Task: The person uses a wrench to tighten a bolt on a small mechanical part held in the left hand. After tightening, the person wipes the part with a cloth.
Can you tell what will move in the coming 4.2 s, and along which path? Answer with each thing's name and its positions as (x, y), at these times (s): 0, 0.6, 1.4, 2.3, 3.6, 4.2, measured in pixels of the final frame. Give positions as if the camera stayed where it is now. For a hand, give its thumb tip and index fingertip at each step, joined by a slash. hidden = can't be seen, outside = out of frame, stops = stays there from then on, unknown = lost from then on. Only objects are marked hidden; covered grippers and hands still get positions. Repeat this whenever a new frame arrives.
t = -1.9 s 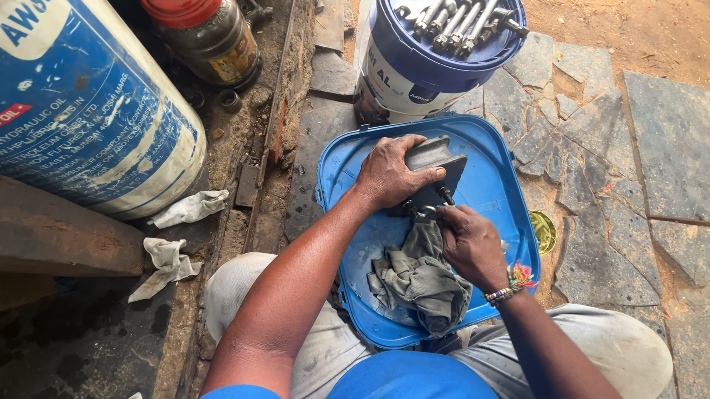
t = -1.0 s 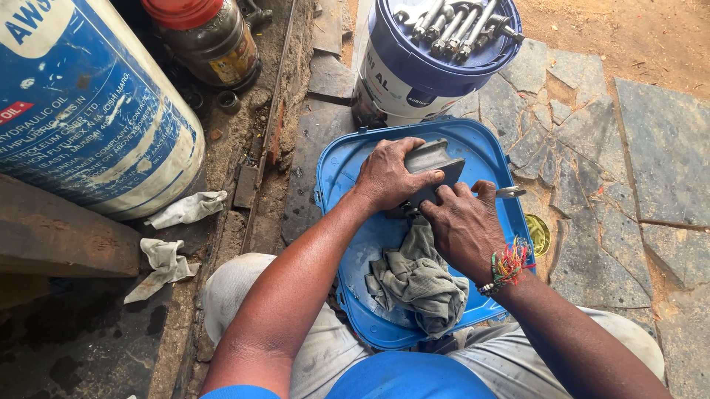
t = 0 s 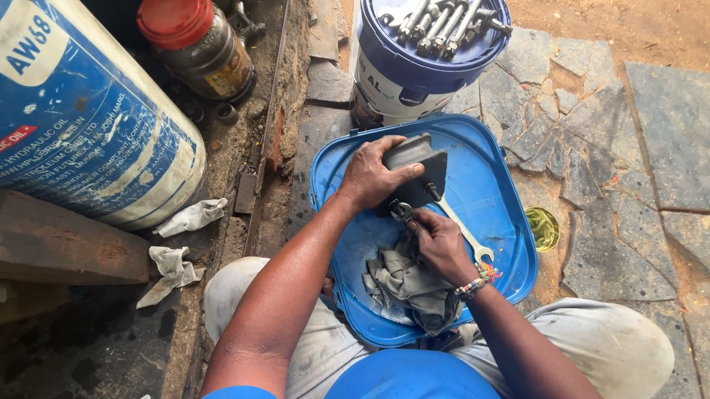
silver open-ended wrench: (409, 221) (441, 206) (423, 214) (412, 221) (413, 219) (417, 210)
right hand: (410, 224)/(403, 218) (429, 216)/(419, 205) (428, 224)/(422, 214) (412, 228)/(415, 228) (414, 228)/(416, 230) (422, 217)/(417, 209)

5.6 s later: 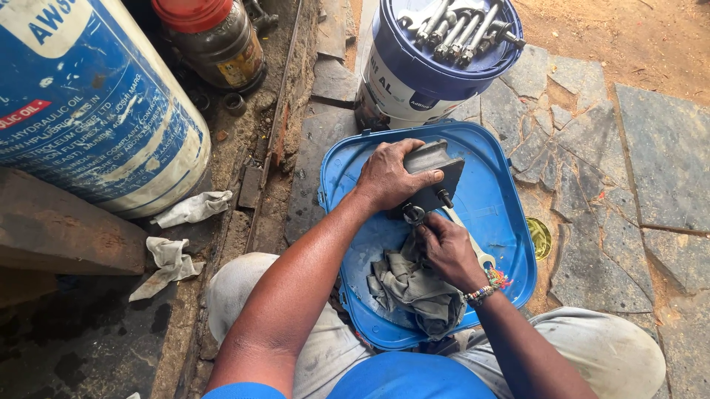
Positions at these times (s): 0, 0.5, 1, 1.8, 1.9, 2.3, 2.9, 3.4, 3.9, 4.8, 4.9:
right hand: (420, 227)/(421, 231) (433, 222)/(434, 218) (422, 228)/(419, 229) (428, 224)/(424, 217) (421, 225)/(423, 222) (438, 226)/(436, 220) (437, 224)/(433, 218) (435, 229)/(433, 221) (434, 225)/(430, 219) stops

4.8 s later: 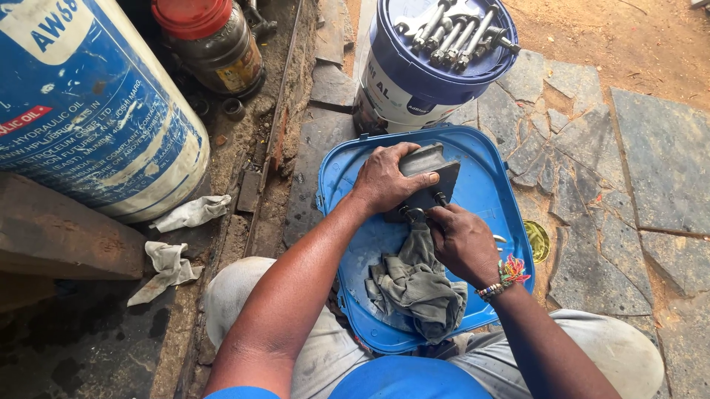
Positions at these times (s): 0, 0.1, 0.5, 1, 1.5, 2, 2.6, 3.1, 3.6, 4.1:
right hand: (429, 224)/(428, 217) (427, 225)/(425, 218) (422, 232)/(419, 227) (427, 225)/(424, 216) (422, 232)/(419, 233) (431, 224)/(427, 215) (426, 228)/(420, 224) (427, 223)/(426, 215) (417, 229)/(419, 234) (432, 227)/(429, 216)

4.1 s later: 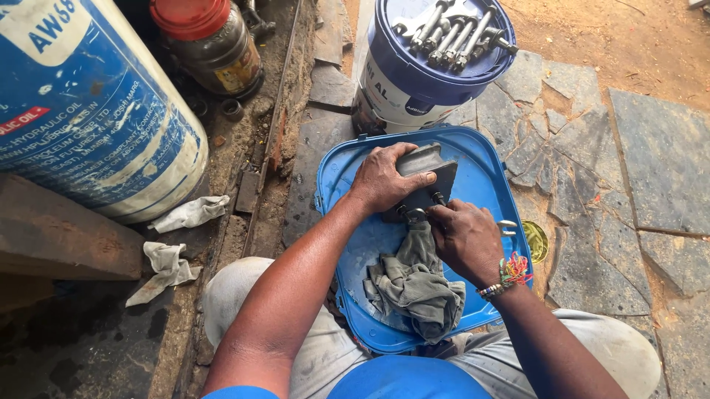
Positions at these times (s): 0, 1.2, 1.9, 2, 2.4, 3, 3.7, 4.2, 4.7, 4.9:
silver open-ended wrench: (427, 217) (428, 216) (414, 222) (422, 221) (422, 215) (419, 223) (422, 214) (412, 223) (422, 218) (423, 215)
right hand: (431, 225)/(428, 215) (430, 222)/(430, 215) (413, 226)/(410, 232) (425, 226)/(421, 220) (426, 222)/(421, 213) (419, 228)/(414, 227) (428, 220)/(423, 213) (415, 227)/(414, 224) (425, 227)/(425, 221) (425, 221)/(424, 214)

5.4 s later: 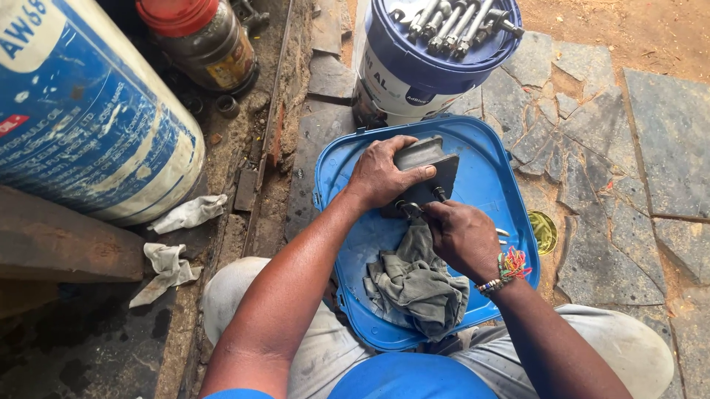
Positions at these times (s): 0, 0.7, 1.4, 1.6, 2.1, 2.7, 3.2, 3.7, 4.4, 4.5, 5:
silver open-ended wrench: (423, 214) (411, 221) (421, 217) (409, 222) (426, 216) (409, 223) (423, 215) (410, 220) (424, 213) (422, 212) (416, 223)
right hand: (425, 219)/(422, 212) (414, 226)/(411, 223) (424, 223)/(423, 218) (410, 226)/(407, 229) (427, 222)/(429, 219) (410, 229)/(404, 230) (424, 220)/(428, 219) (414, 224)/(411, 225) (424, 217)/(430, 215) (423, 219)/(428, 218) (419, 226)/(417, 224)

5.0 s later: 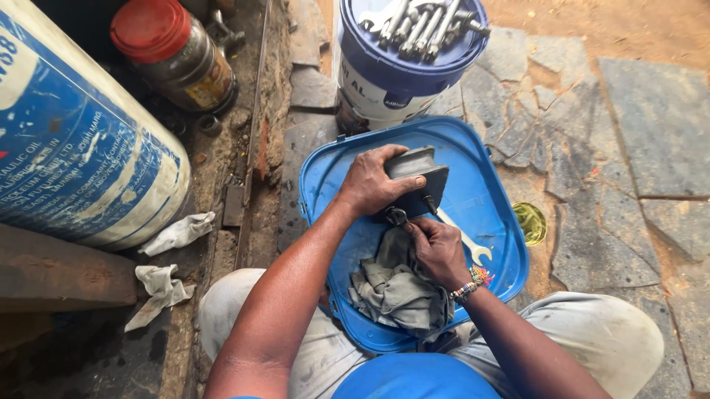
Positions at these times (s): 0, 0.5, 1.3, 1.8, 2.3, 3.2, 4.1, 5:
silver open-ended wrench: (406, 223) (408, 220) (420, 222) (417, 216) (409, 216) (411, 217) (456, 222) hidden
crumpled grey cloth: (399, 286) (399, 286) (399, 286) (399, 286) (399, 286) (399, 286) (431, 285) (506, 229)
left hand: (423, 183)/(405, 150) (419, 181)/(399, 151) (415, 178)/(394, 145) (417, 182)/(397, 151) (416, 184)/(395, 153) (416, 187)/(396, 149) (412, 194)/(394, 154) (448, 284)/(459, 239)
right hand: (409, 226)/(407, 224) (409, 222)/(408, 221) (420, 224)/(418, 218) (418, 222)/(418, 214) (408, 220)/(411, 214) (414, 226)/(418, 218) (415, 239)/(405, 234) (492, 200)/(480, 175)

